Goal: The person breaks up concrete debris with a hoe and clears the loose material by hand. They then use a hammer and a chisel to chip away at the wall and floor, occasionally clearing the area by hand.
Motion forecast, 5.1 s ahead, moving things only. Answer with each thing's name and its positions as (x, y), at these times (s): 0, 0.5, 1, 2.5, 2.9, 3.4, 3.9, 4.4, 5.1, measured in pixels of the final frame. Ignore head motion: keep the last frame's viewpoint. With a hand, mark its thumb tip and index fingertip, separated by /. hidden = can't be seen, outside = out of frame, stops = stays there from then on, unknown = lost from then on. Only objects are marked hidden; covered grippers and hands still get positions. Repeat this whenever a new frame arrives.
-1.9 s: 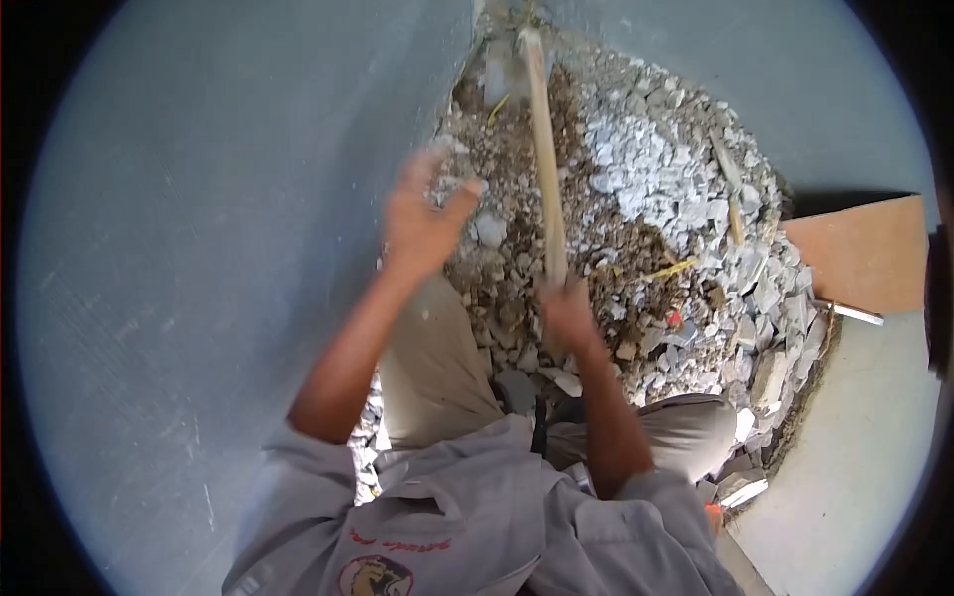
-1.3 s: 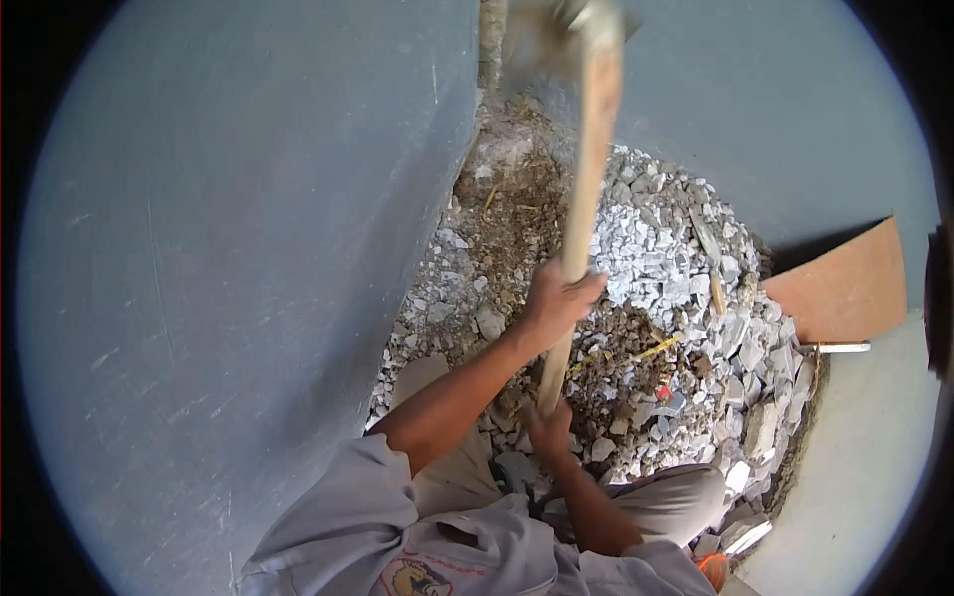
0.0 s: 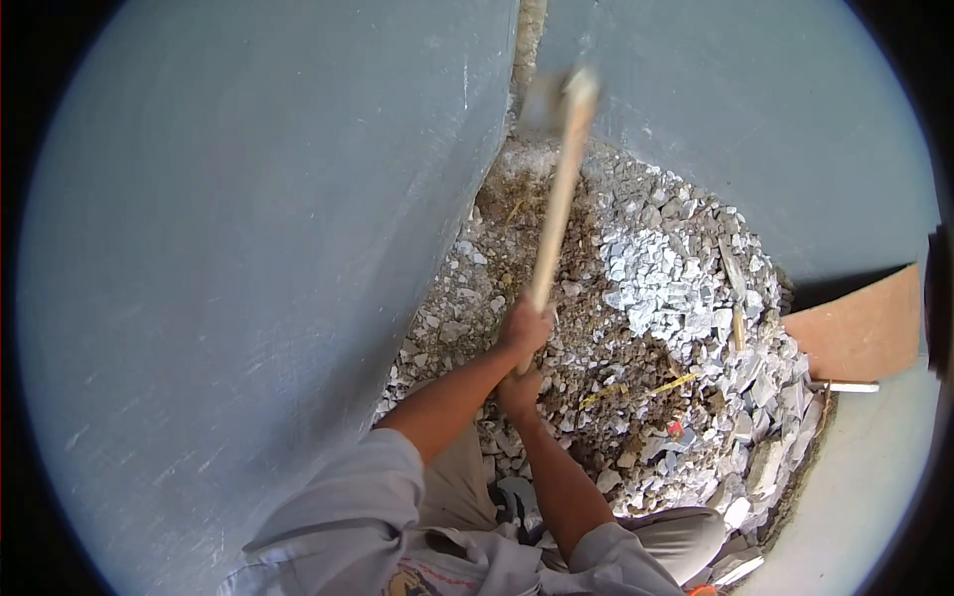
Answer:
hoe with wooden handle: (562, 197) (561, 284) (697, 389) (755, 355) (673, 195) (568, 305) (682, 288) (556, 297) (649, 189)
left hand: (552, 305)/(530, 290) (577, 295)/(553, 285) (730, 407)/(723, 409) (795, 367)/(780, 337) (651, 315)/(632, 267) (586, 331)/(576, 333) (704, 331)/(685, 302) (571, 343)/(554, 332) (640, 292)/(616, 257)
right hand: (501, 360)/(506, 361) (570, 486)/(569, 490) outside (653, 594)/(662, 582) (571, 398)/(576, 391) (565, 450)/(563, 453) (607, 517)/(614, 507) (549, 436)/(550, 446) (568, 393)/(561, 398)

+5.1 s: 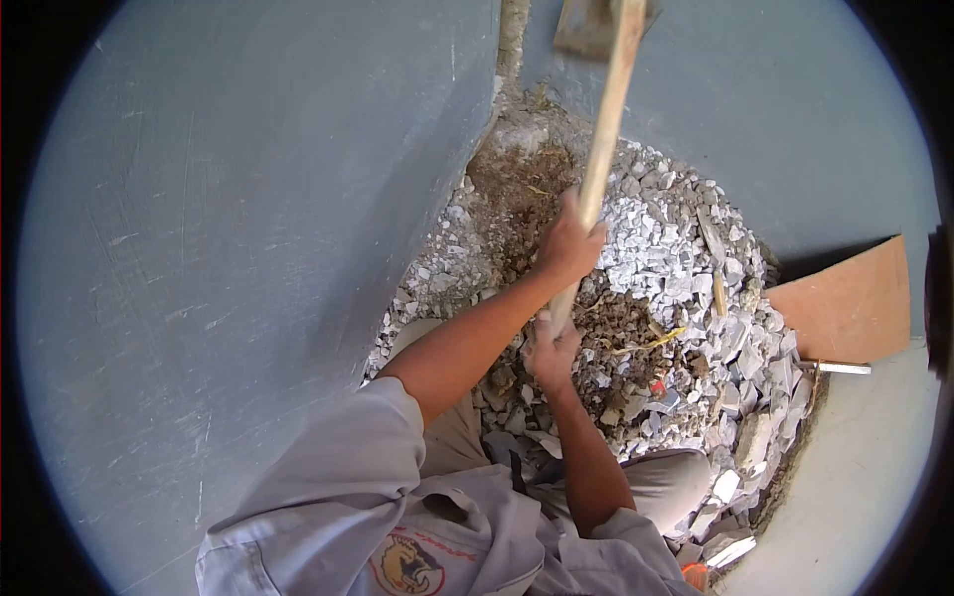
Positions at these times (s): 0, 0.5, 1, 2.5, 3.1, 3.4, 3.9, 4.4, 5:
hoe with wooden handle: (605, 137) (561, 260) (522, 215) (736, 232) (520, 210) (516, 228) (577, 136) (563, 194) (543, 220)
left hand: (602, 225)/(580, 196) (580, 300)/(567, 290) (532, 277)/(510, 262) (771, 218)/(774, 224) (532, 274)/(524, 276) (529, 260)/(526, 263) (572, 202)/(558, 189) (559, 266)/(547, 263) (547, 289)/(541, 289)
right hand: (541, 319)/(535, 327) (539, 442)/(537, 454) (500, 330)/(499, 346) (676, 497)/(695, 475) (501, 332)/(506, 336) (485, 382)/(498, 383) (488, 291)/(495, 286) (492, 361)/(499, 354) (499, 375)/(506, 372)

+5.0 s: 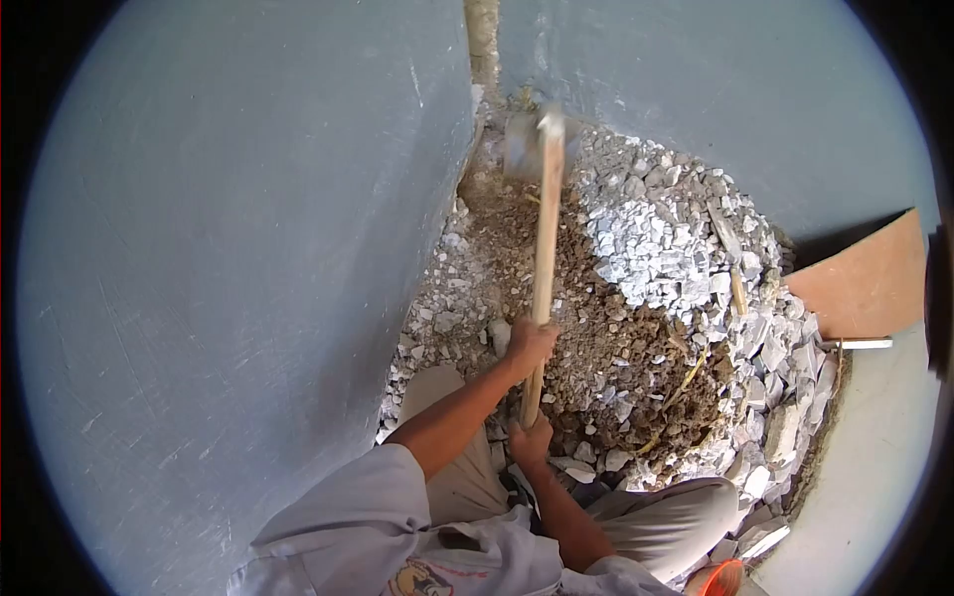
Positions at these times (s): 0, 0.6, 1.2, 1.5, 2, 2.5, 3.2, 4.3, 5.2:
hoe with wooden handle: (546, 246) (527, 249) (524, 220) (555, 272) (650, 373) (701, 379) (635, 368) (561, 157) (598, 282)
left hand: (557, 321)/(551, 321) (547, 302)/(540, 306) (537, 271)/(511, 256) (577, 313)/(553, 299) (643, 308)/(634, 311) (725, 358)/(715, 351) (640, 310)/(635, 294) (564, 245)/(546, 235) (627, 353)/(618, 348)
right hand: (516, 417)/(523, 412) (522, 408)/(530, 400) (508, 373)/(515, 375) (556, 430)/(562, 431) (720, 548)/(736, 537) (759, 553)/(772, 547) (680, 562)/(696, 546) (533, 314)/(538, 318) (593, 469)/(609, 469)

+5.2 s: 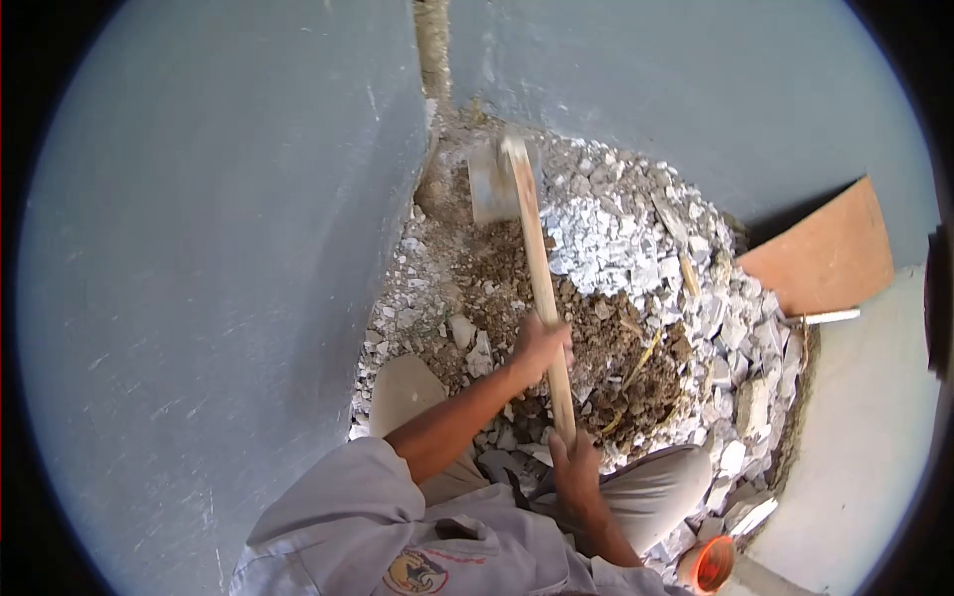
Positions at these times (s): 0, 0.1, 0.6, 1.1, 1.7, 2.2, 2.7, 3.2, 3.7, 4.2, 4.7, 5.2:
hoe with wooden handle: (538, 265) (529, 227) (537, 292) (580, 357) (719, 428) (711, 394) (607, 374) (617, 345) (610, 339) (662, 350) (803, 472) (864, 443)
left hand: (571, 328)/(563, 324) (557, 285)/(542, 278) (558, 332)/(550, 333) (560, 303)/(554, 308) (679, 342)/(673, 338) (703, 338)/(700, 339) (597, 324)/(587, 324) (609, 308)/(602, 309) (597, 299)/(590, 304) (502, 470)/(481, 444) outside outside
right hand: (551, 438)/(568, 439) (530, 396)/(543, 396) (561, 428)/(577, 435) (611, 483)/(618, 472) (778, 531)/(786, 523) (750, 547)/(760, 535) (657, 516)/(663, 495) (683, 493)/(684, 467) (672, 494)/(680, 431) (677, 478)/(675, 432) (803, 588)/(799, 579) (858, 535)/(858, 517)

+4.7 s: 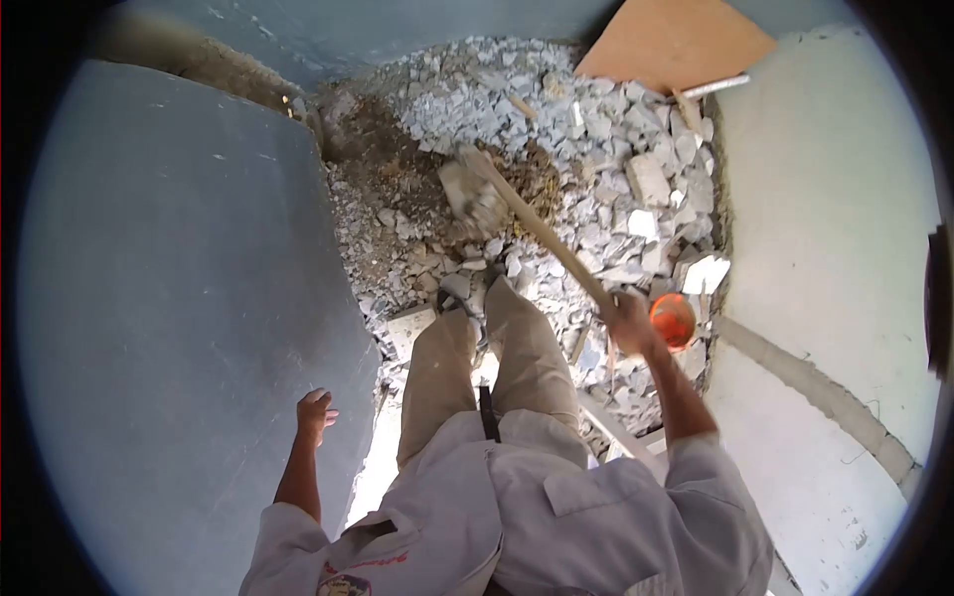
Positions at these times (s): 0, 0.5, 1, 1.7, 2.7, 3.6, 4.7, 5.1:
hoe with wooden handle: (534, 223) (599, 196) (599, 180) (580, 212) (550, 282) (577, 532) (710, 483) (701, 458)
left hand: (329, 395)/(325, 391) (337, 422)/(334, 415) (550, 491)/(549, 488) (592, 497)/(587, 489) (673, 451)/(673, 442) (573, 526)/(569, 519) (725, 481)/(722, 473) (721, 446)/(722, 443)
right hand: (600, 310)/(605, 304) (653, 271)/(656, 256) (658, 198)/(654, 188) (609, 202)/(606, 196) (546, 263)/(530, 254) (597, 513)/(561, 521) (527, 385)/(506, 380) (505, 398)/(484, 398)

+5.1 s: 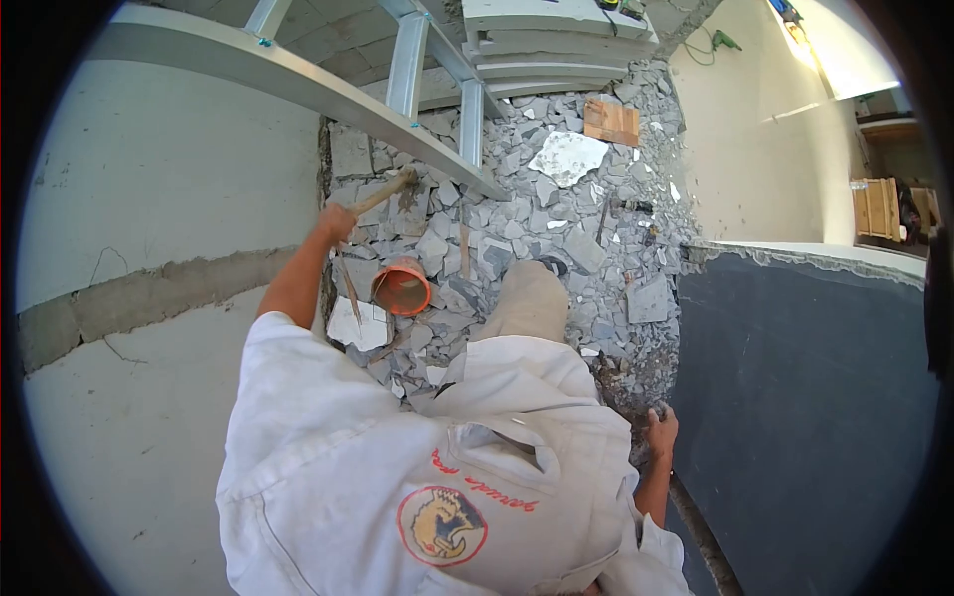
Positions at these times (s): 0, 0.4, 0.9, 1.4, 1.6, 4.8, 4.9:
hoe with wooden handle: (376, 197) (380, 184) (383, 181) (392, 180) stops
left hand: (350, 223)/(345, 219) (357, 197)/(348, 197) (361, 186)/(347, 177) (374, 167)/(362, 148) (461, 219)/(455, 205) unknown
right hand: (652, 412)/(661, 403) (620, 437)/(628, 431) (647, 441)/(653, 435) (681, 438)/(689, 431) (822, 446)/(838, 445) unknown

